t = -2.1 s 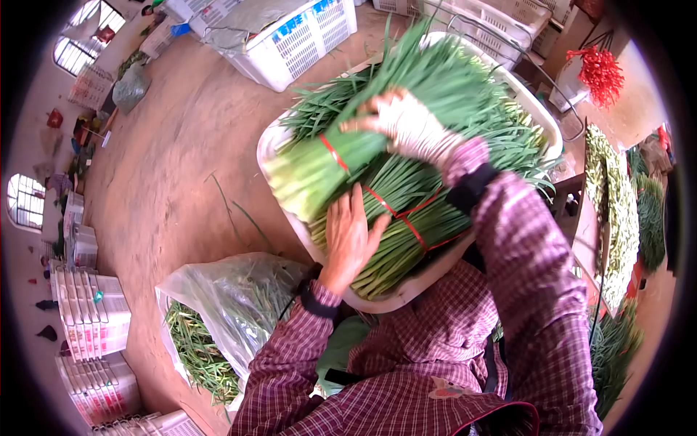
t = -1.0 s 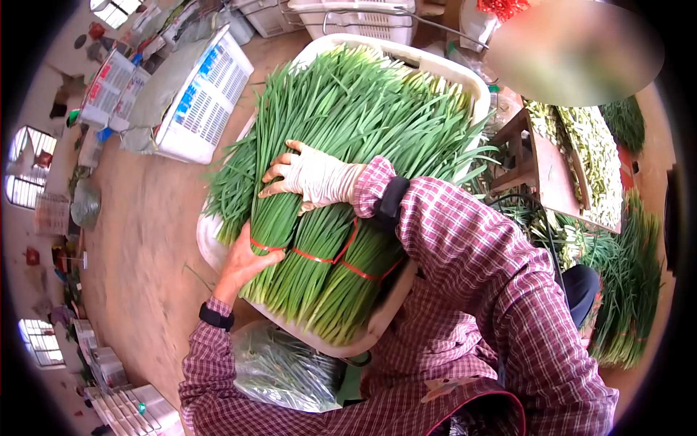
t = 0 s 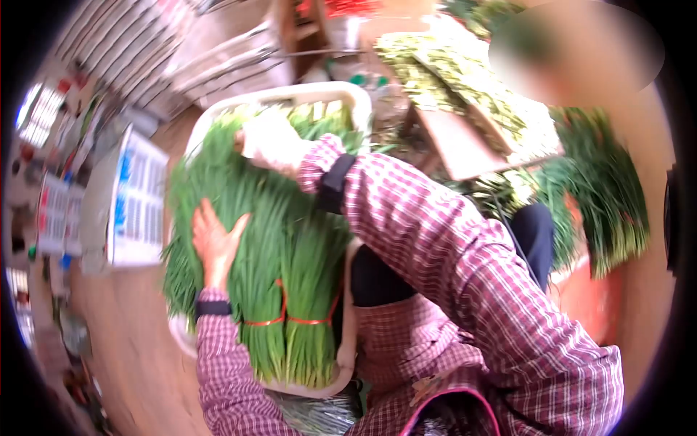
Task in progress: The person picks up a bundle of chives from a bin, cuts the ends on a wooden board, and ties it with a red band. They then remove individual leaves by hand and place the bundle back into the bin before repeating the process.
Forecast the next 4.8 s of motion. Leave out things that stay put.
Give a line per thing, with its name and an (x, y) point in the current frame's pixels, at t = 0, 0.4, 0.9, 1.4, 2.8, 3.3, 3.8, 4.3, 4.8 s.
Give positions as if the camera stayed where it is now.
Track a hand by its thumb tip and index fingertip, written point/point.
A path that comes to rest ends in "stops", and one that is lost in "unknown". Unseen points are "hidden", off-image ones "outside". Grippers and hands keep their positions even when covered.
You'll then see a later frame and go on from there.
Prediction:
chive bundle with red band: hidden hidden hidden hidden (567, 237) (559, 221) (597, 224) (582, 255) (611, 287)
right hand: (246, 144)/(248, 143) (248, 164)/(244, 159) (236, 180)/(236, 176) (264, 136)/(266, 139) (560, 291)/(566, 279) (528, 234)/(531, 201) (586, 240)/(601, 222) (566, 270)/(571, 252) (566, 248)/(580, 207)

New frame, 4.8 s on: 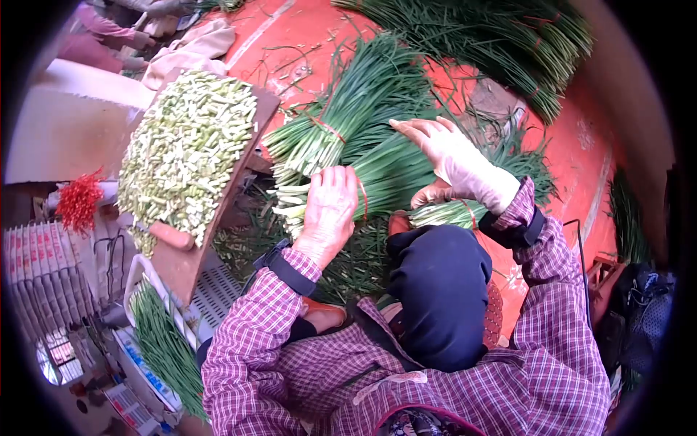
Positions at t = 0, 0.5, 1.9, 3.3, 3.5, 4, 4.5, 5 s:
chive bundle with red band: (383, 174) (129, 349) (112, 394) (141, 336) (141, 344) (144, 341) (152, 349) (151, 322)
knife with wooden handle: (153, 228) (153, 228) (153, 228) (181, 268) (180, 271) (175, 273) (172, 262) (147, 255)
right hand: (416, 208)/(397, 117) (170, 305)/(97, 172) (149, 227)/(141, 206) (203, 301)/(192, 267) (203, 302)/(186, 270) (198, 300)/(184, 273) (192, 287)/(180, 256) (174, 280)/(161, 247)

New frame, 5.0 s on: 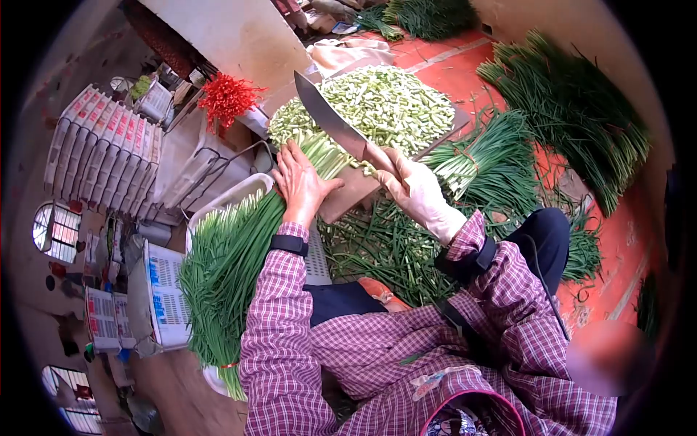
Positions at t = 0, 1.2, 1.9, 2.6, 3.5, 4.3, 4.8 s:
chive bundle with red band: (267, 218) (264, 215) (264, 213) (284, 216) (276, 293) (306, 329) (306, 333)
knife with wooden handle: (359, 147) (352, 154) (340, 154) (344, 153) (353, 154) stops
left hand: (335, 177)/(288, 133) (321, 170)/(297, 148) (320, 169)/(299, 146) (315, 185)/(275, 133) (267, 280)/(265, 240) (304, 325)/(287, 285) (294, 335)/(284, 294)
right hand: (377, 173)/(378, 147) (367, 167)/(374, 157) (355, 165)/(357, 160) (354, 157)/(357, 157) (280, 248)/(296, 218) (327, 312)/(336, 300) (361, 264)/(358, 255)

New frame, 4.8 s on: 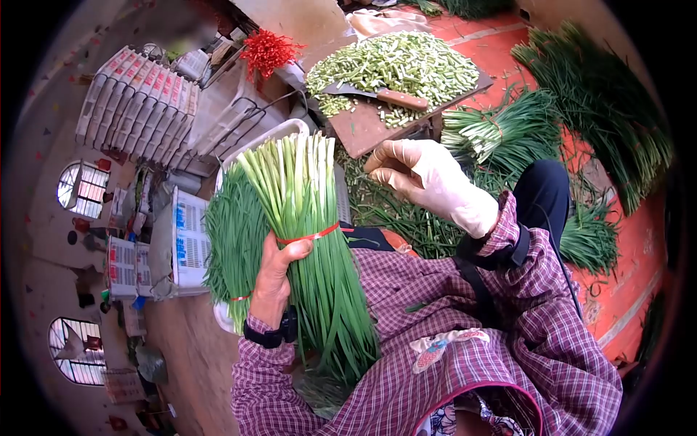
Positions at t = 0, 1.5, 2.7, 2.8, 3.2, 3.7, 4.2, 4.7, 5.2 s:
left hand: (304, 242)/(302, 211) (297, 253)/(300, 210) (293, 259)/(298, 215) (294, 262)/(300, 216) (294, 262)/(308, 230) (286, 259)/(307, 235) (284, 261)/(313, 233) (278, 261)/(307, 237) (297, 261)/(310, 238)
right hand: (375, 172)/(374, 167) (363, 278)/(368, 275) (333, 186)/(345, 153) (330, 180)/(338, 146) (345, 123)/(348, 111) (342, 198)/(342, 191) (370, 117)/(374, 114) (331, 214)/(347, 206) (343, 210)/(348, 202)

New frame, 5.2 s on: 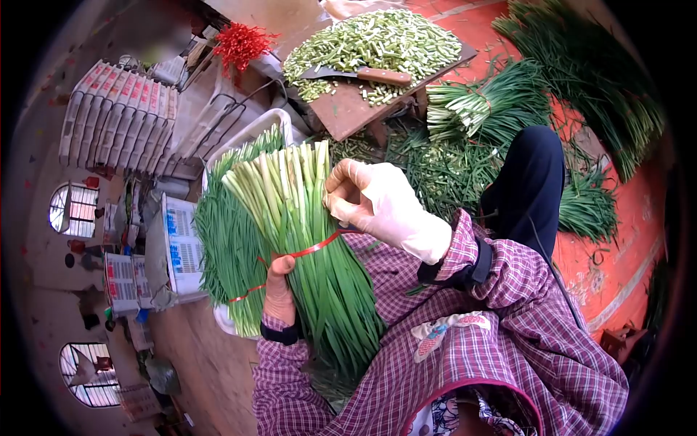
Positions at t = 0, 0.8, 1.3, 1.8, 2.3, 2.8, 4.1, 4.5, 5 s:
chive bundle with red band: (314, 264) (317, 265) (319, 266) (318, 266) (319, 265) (320, 266) (328, 271) (333, 271) (341, 270)
left hand: (290, 256)/(302, 230) (300, 259)/(301, 219) (296, 263)/(300, 224) (296, 261)/(302, 227) (298, 260)/(305, 225) (297, 263)/(306, 233) (309, 266)/(319, 231) (311, 270)/(322, 238) (322, 265)/(328, 229)
right hand: (332, 198)/(337, 189) (333, 197)/(333, 197) (338, 199)/(332, 192) (336, 200)/(335, 193) (343, 187)/(340, 179) (366, 163)/(360, 152) (330, 192)/(331, 155) (345, 110)/(346, 103) (331, 160)/(326, 145)

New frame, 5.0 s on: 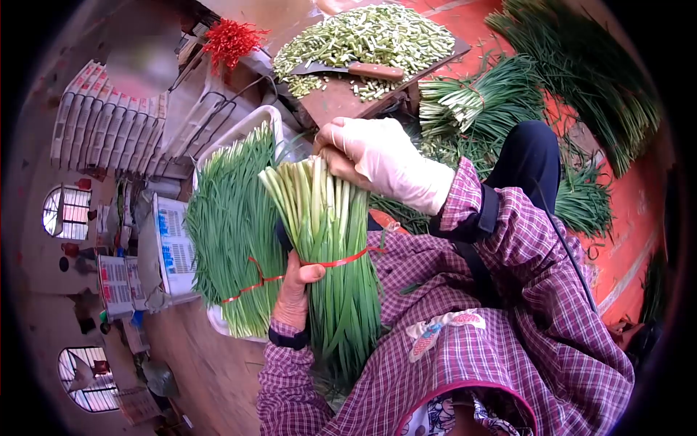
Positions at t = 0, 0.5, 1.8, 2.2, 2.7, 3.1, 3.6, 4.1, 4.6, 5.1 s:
chive bundle with red band: (335, 270) (284, 210) (330, 261) (341, 264) (351, 260) (350, 265) (351, 266) (353, 263) (358, 255) (357, 255)
left hand: (316, 266)/(322, 228) (247, 283)/(219, 166) (308, 303)/(290, 275) (314, 306)/(292, 286) (334, 303)/(316, 280) (328, 303)/(315, 285) (339, 306)/(329, 290) (344, 307)/(340, 291) stops
right hand: (325, 159)/(319, 143) (335, 140)/(318, 161) (370, 241)/(356, 232) (391, 238)/(377, 231) (361, 285)/(354, 253) (395, 271)/(393, 244) (367, 189)/(367, 177) (349, 197)/(352, 188) (356, 120)/(338, 108) (329, 151)/(329, 145)

